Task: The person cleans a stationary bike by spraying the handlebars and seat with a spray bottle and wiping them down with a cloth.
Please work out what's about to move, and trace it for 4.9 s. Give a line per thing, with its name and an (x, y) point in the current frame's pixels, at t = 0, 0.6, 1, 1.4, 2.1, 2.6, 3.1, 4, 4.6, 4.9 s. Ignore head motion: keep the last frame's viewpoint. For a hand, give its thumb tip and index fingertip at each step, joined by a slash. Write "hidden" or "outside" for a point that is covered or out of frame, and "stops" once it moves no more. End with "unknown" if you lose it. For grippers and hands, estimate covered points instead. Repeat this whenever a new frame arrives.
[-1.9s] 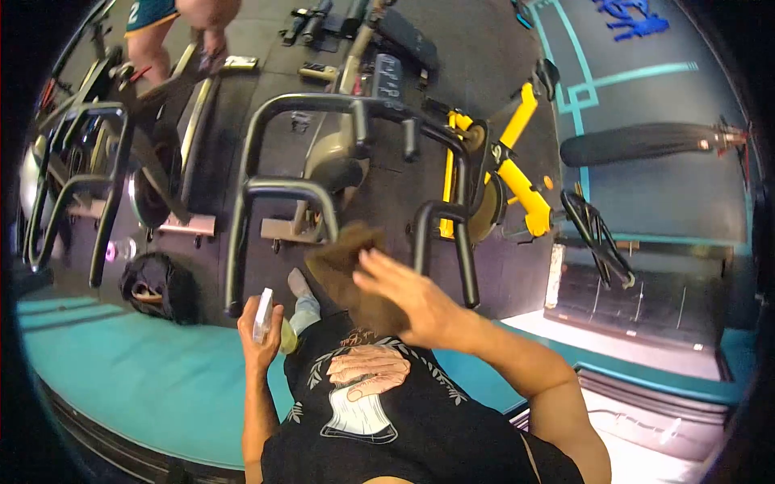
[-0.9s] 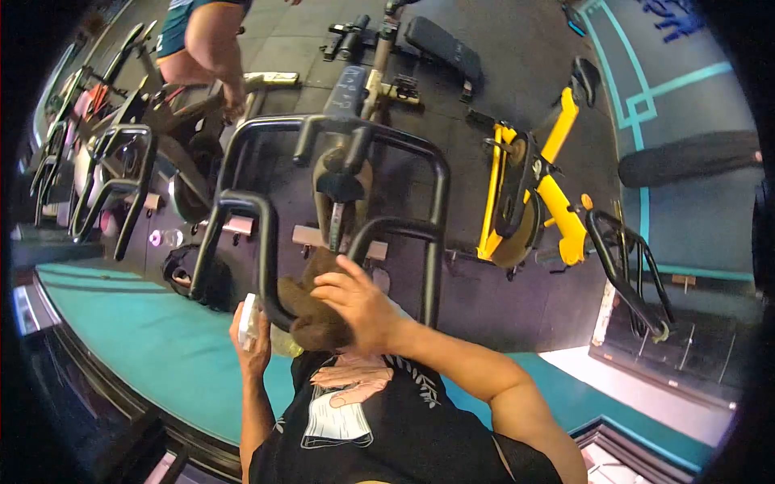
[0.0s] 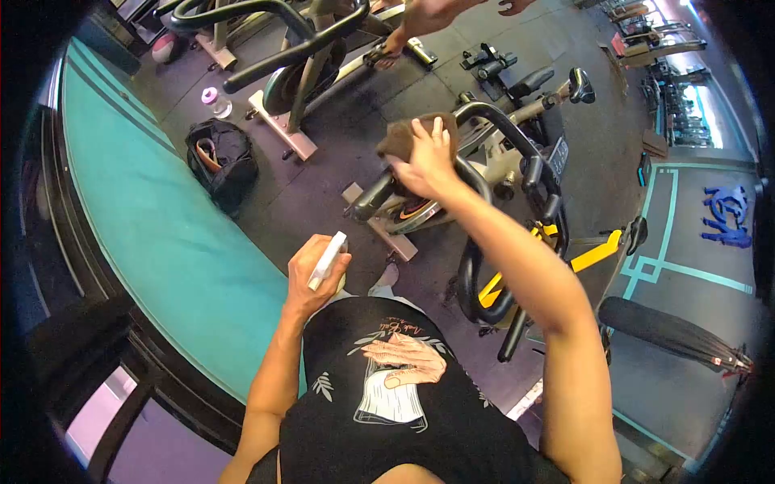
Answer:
clear spray bottle with white trigger: (329, 269) (320, 261) (334, 264) (358, 264) (391, 279) (404, 285) (434, 347) (573, 374) (605, 319) (560, 254)
brown cloth: (415, 139) (367, 170) (610, 264) (516, 270) (528, 298) (564, 291) (562, 295) (570, 250) (582, 290) (611, 198)
left hand: (349, 256)/(342, 253) (332, 245)/(329, 241) (351, 251)/(343, 248) (379, 253)/(371, 249) (408, 270)/(408, 263) (415, 284)/(416, 277) (445, 329)/(435, 326) (581, 373)/(570, 362) (632, 298)/(620, 280) (596, 224)/(581, 211)
right hand: (396, 160)/(414, 125) (366, 151)/(398, 145) (607, 283)/(607, 265) (499, 292)/(524, 265) (510, 313)/(538, 294) (556, 298)/(561, 298) (563, 302)/(565, 292) (556, 268)/(571, 253) (586, 298)/(586, 286) (626, 199)/(618, 191)

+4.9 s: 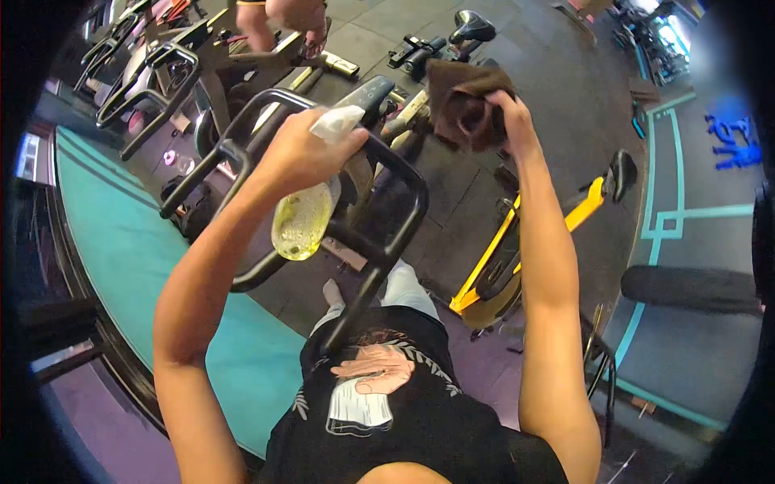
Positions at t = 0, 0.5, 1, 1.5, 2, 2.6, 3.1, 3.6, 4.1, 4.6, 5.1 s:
clear spray bottle with white trigger: (311, 194) (360, 176) (367, 160) (387, 152) (353, 168) (347, 220) (313, 220) (341, 140) (354, 154) (357, 176) (367, 177)
brown cloth: (469, 105) (369, 69) (367, 72) (365, 73) (346, 100) (350, 83) (364, 99) (350, 90) (364, 104) (363, 85) (375, 78)
left hand: (360, 134)/(343, 130) (373, 122)/(356, 131) (367, 114)/(356, 128) (387, 105)/(375, 120) (363, 146)/(351, 147) (362, 196)/(347, 197) (338, 200)/(322, 198) (360, 119)/(337, 141) (360, 136)/(343, 152) (360, 157)/(343, 167) (370, 160)/(355, 166)
right hand: (490, 95)/(480, 92) (365, 53)/(362, 68) (365, 57)/(361, 70) (366, 58)/(361, 71) (340, 136)/(338, 89) (338, 73)/(360, 77) (358, 119)/(365, 85) (339, 77)/(348, 93) (367, 144)/(355, 93) (354, 90)/(363, 73) (363, 83)/(373, 72)

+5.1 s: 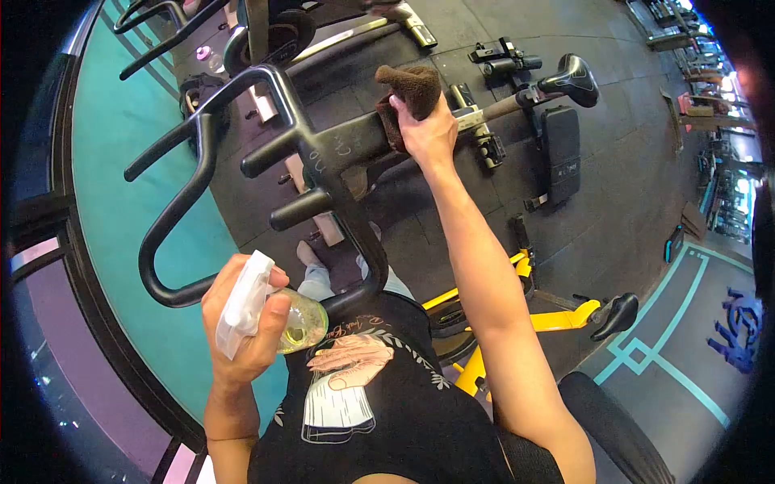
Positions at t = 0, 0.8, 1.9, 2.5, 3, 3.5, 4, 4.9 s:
clear spray bottle with white trigger: (276, 315) (261, 291) (277, 285) (305, 262) (297, 277) (219, 338) (195, 310) (228, 297)
brown cloth: (408, 102) (396, 111) (373, 104) (324, 102) (322, 115) (343, 95) (335, 94) (346, 101)
left hand: (287, 297)/(278, 281) (279, 278)/(267, 263) (300, 254)/(287, 245) (322, 197)/(313, 198) (310, 223)/(297, 223) (239, 330)/(231, 314) (216, 305)/(208, 286) (248, 284)/(239, 270)
right hand: (388, 103)/(412, 90) (363, 128)/(390, 96) (364, 99)/(394, 87) (316, 71)/(303, 93) (308, 113)/(312, 102) (333, 109)/(363, 89) (337, 114)/(356, 87) (363, 120)/(364, 80)

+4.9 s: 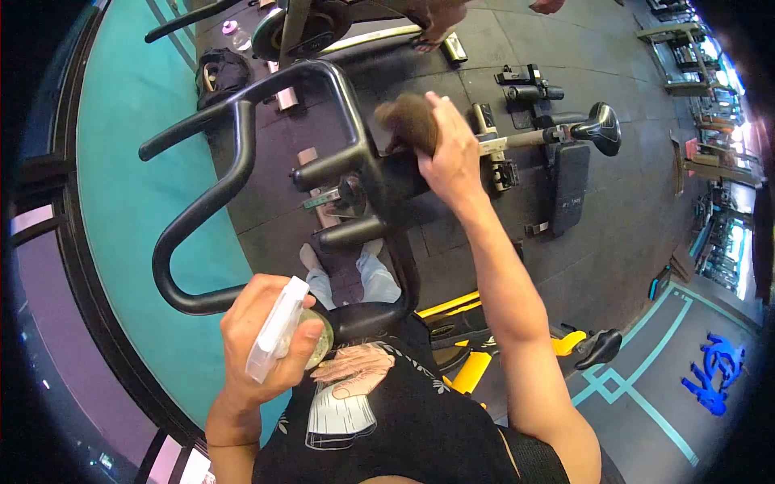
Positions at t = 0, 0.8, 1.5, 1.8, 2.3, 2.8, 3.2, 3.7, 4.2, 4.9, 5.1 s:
clear spray bottle with white trigger: (292, 333) (294, 356) (309, 373) (290, 389) (231, 396) (223, 395) (232, 394) (240, 388) (262, 390) (258, 387) (241, 397)
brown cloth: (408, 123) (496, 103) (359, 160) (387, 172) (403, 154) (413, 143) (402, 196) (374, 192) (363, 220) (353, 220) (387, 234)
left hand: (321, 323)/(301, 302) (317, 340)/(300, 322) (326, 356)/(310, 335) (307, 376)/(294, 357) (246, 389)/(239, 371) (242, 393)/(233, 373) (248, 389)/(241, 372) (257, 387)/(248, 364) (278, 384)/(270, 367) (275, 380)/(263, 361) (250, 389)/(241, 369)
right hand: (420, 146)/(432, 107) (492, 105)/(485, 84) (352, 166)/(385, 107) (359, 217)/(382, 152) (395, 189)/(389, 135) (388, 134)/(420, 118) (379, 210)/(398, 180) (311, 237)/(340, 216) (338, 260)/(340, 233) (330, 249)/(324, 219) (388, 269)/(380, 242)

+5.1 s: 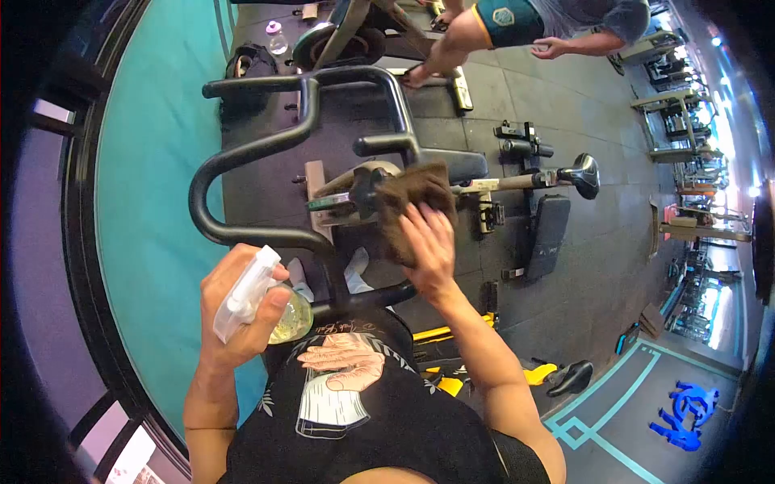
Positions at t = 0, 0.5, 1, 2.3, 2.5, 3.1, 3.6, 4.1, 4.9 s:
clear spray bottle with white trigger: (269, 305) (220, 311) (184, 307) (162, 310) (167, 316) (194, 311) (254, 314) (476, 283) (445, 242)
brown cloth: (414, 208) (366, 153) (453, 230) (230, 210) (243, 232) (482, 167) (454, 140) (492, 218) (474, 163)
left hand: (290, 290)/(277, 277) (223, 296)/(219, 282) (185, 297)/(186, 283) (154, 290)/(158, 282) (156, 292)/(162, 284) (170, 290)/(173, 274) (221, 300)/(210, 270) (490, 262)/(479, 258) (465, 217)/(450, 216)
right hand: (407, 241)/(408, 212) (356, 148)/(372, 131) (478, 214)/(457, 215) (214, 176)/(238, 166) (241, 255)/(232, 229) (447, 197)/(471, 174) (447, 116)/(454, 125) (525, 218)/(508, 209) (501, 162)/(483, 152)

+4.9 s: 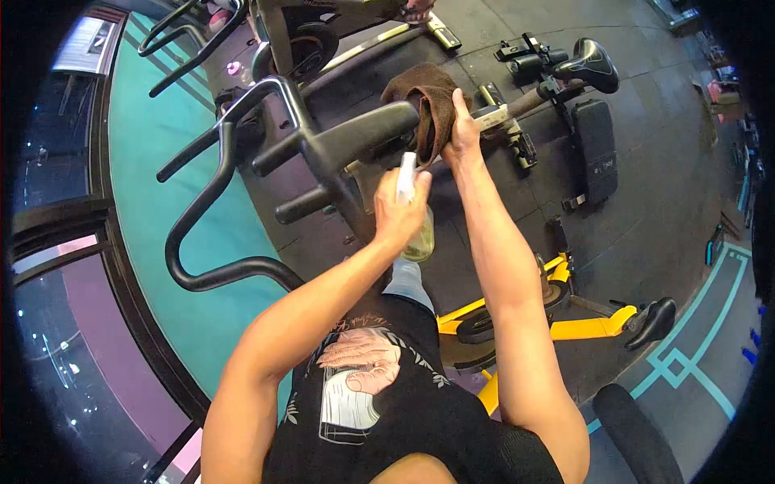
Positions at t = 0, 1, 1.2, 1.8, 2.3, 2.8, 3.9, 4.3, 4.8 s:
clear spray bottle with white trigger: (413, 215) (301, 344) (283, 341) (352, 329) (342, 320) (325, 320) (302, 320) (281, 328) (294, 329)
brown cloth: (426, 106) (390, 196) (443, 174) (372, 166) (410, 99) (391, 185) (366, 171) (438, 210) (469, 145)
left hand: (424, 177)/(413, 181) (297, 353)/(304, 328) (283, 350)/(288, 329) (343, 333)/(340, 309) (325, 320)/(323, 300) (310, 317)/(310, 297) (288, 314)/(292, 298) (264, 325)/(268, 310) (267, 335)/(272, 314)
right hand: (455, 90)/(433, 90) (409, 203)/(406, 195) (419, 206)/(421, 191) (377, 193)/(366, 178) (429, 94)/(431, 83) (402, 188)/(403, 174) (359, 186)/(350, 170) (422, 204)/(422, 176) (467, 139)/(476, 129)

